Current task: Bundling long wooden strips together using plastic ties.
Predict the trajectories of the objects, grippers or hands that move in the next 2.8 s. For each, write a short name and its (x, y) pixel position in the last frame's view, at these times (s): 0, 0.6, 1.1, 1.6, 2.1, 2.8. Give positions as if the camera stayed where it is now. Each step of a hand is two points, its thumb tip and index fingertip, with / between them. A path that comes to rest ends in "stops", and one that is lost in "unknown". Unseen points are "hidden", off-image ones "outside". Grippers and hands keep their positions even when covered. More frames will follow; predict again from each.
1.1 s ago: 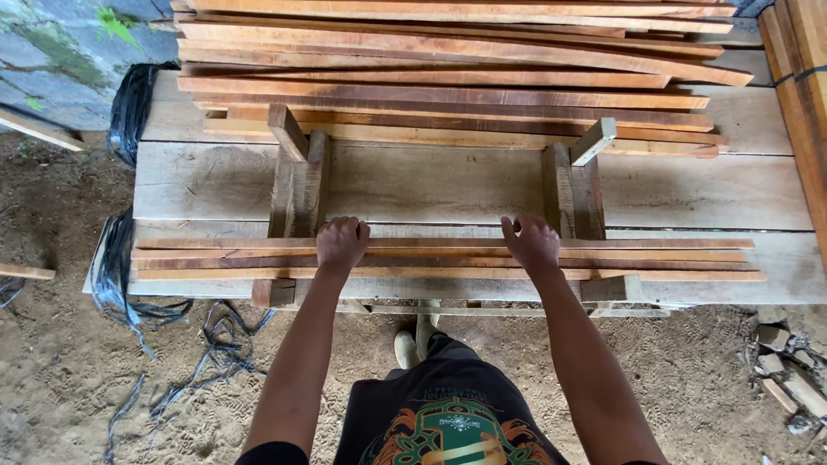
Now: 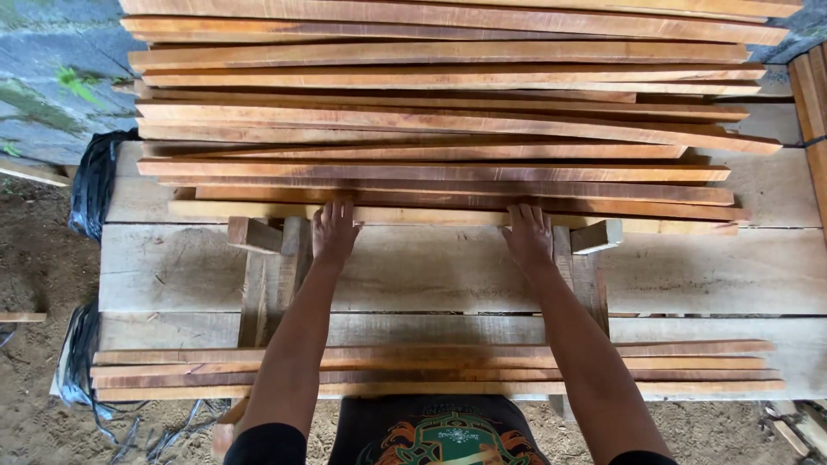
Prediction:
long pale yellow wooden strip: (452, 217) (447, 193) (432, 252) (434, 266) (433, 268) (432, 258)
left hand: (357, 230)/(347, 200) (336, 190)/(332, 172) (323, 254)/(311, 240) (354, 270)/(335, 253) (359, 272)/(340, 257) (357, 265)/(337, 249)
right hand: (506, 230)/(511, 207) (522, 206)/(539, 187) (530, 244)/(548, 229) (498, 271)/(509, 255) (487, 271)/(505, 256) (484, 267)/(501, 252)

